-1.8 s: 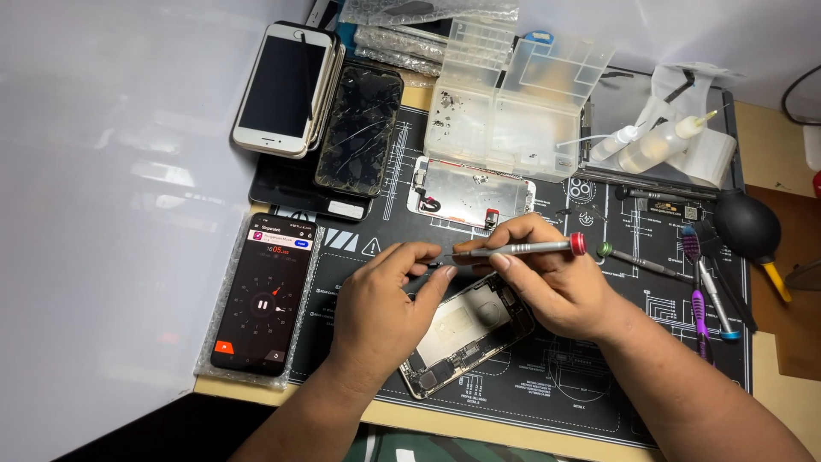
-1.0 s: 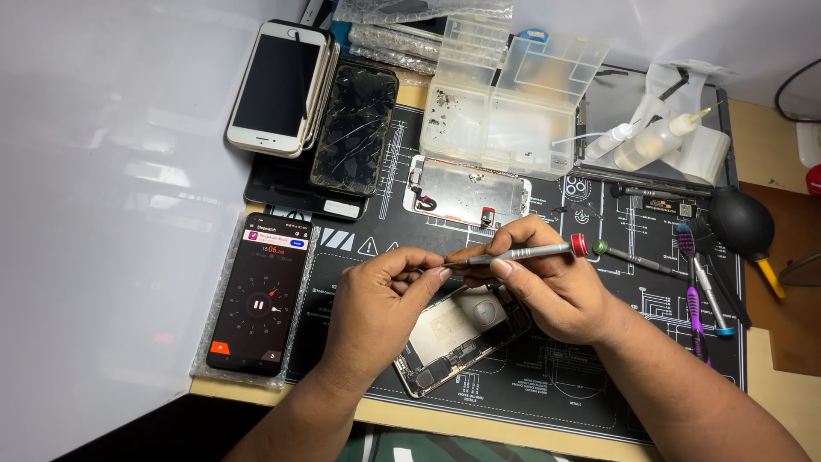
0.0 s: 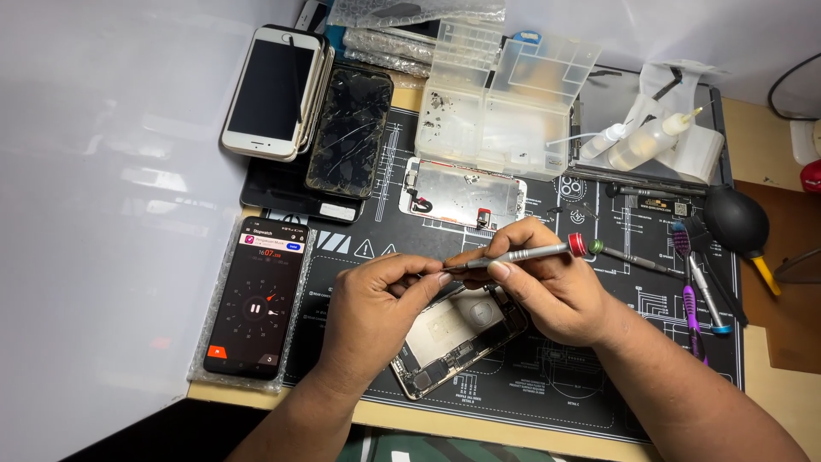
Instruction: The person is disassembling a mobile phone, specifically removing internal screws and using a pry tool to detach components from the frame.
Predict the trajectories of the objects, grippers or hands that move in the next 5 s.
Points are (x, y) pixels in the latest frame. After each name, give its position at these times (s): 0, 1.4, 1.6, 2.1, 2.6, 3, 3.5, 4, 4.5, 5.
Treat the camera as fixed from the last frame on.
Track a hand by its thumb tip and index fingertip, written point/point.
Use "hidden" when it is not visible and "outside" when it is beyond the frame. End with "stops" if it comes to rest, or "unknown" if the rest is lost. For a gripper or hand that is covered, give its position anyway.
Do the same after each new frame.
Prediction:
silver screwdriver with red cap: (522, 254) (587, 265) (576, 267) (574, 261) (579, 264) (575, 264) (558, 268) stops
opened phone chassis: (457, 336) (481, 329) (479, 328) (480, 328) (477, 337) stops
left hand: (438, 278)/(443, 270) (485, 309)/(486, 298) (491, 325)/(499, 300) (484, 319)/(493, 290) (461, 309)/(490, 290) (470, 307)/(496, 283) (468, 307)/(498, 282) (470, 297)/(489, 279) (465, 298)/(482, 281) (464, 299)/(482, 282)
right hand: (496, 266)/(487, 256) (561, 274)/(557, 263) (555, 274)/(547, 263) (555, 278)/(575, 224) (561, 285)/(593, 221) (554, 285)/(591, 217) (540, 287)/(571, 233) stops

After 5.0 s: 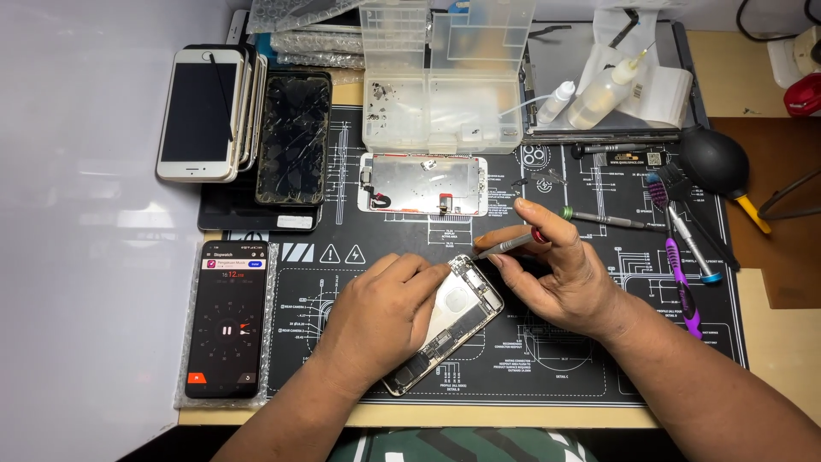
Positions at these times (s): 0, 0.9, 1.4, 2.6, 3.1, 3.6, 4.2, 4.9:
silver screwdriver with red cap: (511, 244) (506, 244) (504, 243) (511, 253) (519, 251) (504, 261) stops
left hand: (429, 289)/(445, 269) (429, 285)/(447, 278) (442, 286)/(459, 274) (450, 284)/(460, 273) (447, 276)/(456, 266) stops
right hand: (500, 264)/(519, 205) (494, 260)/(509, 199) (497, 260)/(507, 203) (504, 272)/(513, 213) (502, 268)/(531, 207) (488, 278)/(516, 220) stops

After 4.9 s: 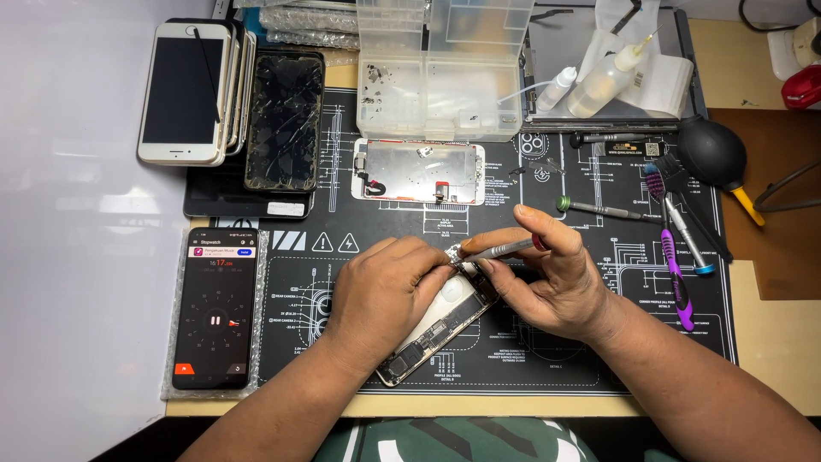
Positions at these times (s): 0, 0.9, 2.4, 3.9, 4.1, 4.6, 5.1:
left hand: (443, 264)/(447, 263) (440, 269)/(443, 268) (443, 265)/(446, 265) (437, 266)/(443, 263) (438, 265)/(443, 263) (442, 267)/(445, 266) (453, 281)/(449, 275)
right hand: (485, 267)/(515, 209) (492, 252)/(509, 196) (482, 266)/(509, 210) (491, 248)/(512, 188) (491, 250)/(511, 191) (473, 264)/(455, 238) (471, 245)/(455, 207)

